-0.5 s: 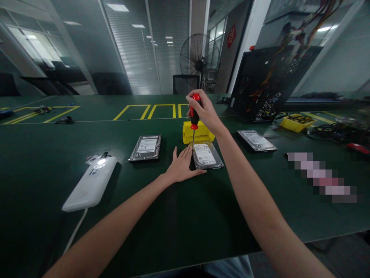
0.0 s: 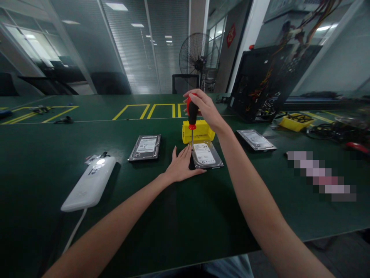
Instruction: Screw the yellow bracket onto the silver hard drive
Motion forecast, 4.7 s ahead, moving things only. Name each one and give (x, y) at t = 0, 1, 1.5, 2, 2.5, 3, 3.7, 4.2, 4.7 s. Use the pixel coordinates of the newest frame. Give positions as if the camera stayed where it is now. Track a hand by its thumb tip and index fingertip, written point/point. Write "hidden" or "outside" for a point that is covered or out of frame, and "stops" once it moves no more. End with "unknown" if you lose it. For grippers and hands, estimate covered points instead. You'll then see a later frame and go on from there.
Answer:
right hand: (190, 93)/(186, 97) (188, 92)/(185, 97) (190, 90)/(189, 101) (186, 94)/(193, 99) (188, 91)/(187, 100) (186, 97)/(186, 93) (188, 94)/(190, 98) (192, 88)/(186, 100) (187, 94)/(190, 99)

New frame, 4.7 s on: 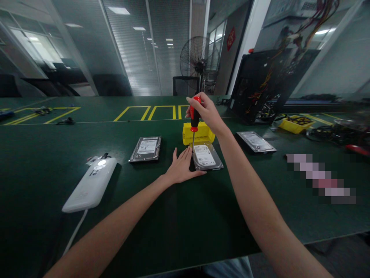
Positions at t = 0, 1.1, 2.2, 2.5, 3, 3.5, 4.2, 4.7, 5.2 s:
right hand: (187, 97)/(191, 101) (188, 98)/(189, 100) (191, 96)/(191, 102) (192, 98)/(197, 102) (189, 99)/(193, 102) (189, 98)/(191, 102) (184, 107)/(192, 105) (184, 107)/(191, 107) (181, 112)/(190, 111)

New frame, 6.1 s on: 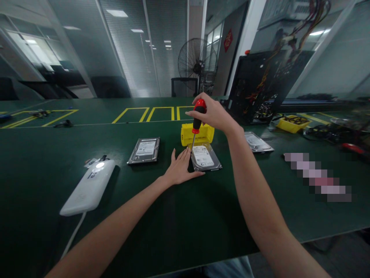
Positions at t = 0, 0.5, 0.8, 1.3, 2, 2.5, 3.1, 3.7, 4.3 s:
right hand: (188, 115)/(193, 105) (191, 110)/(190, 102) (185, 109)/(186, 104) (191, 100)/(188, 101) (191, 96)/(190, 104) unknown

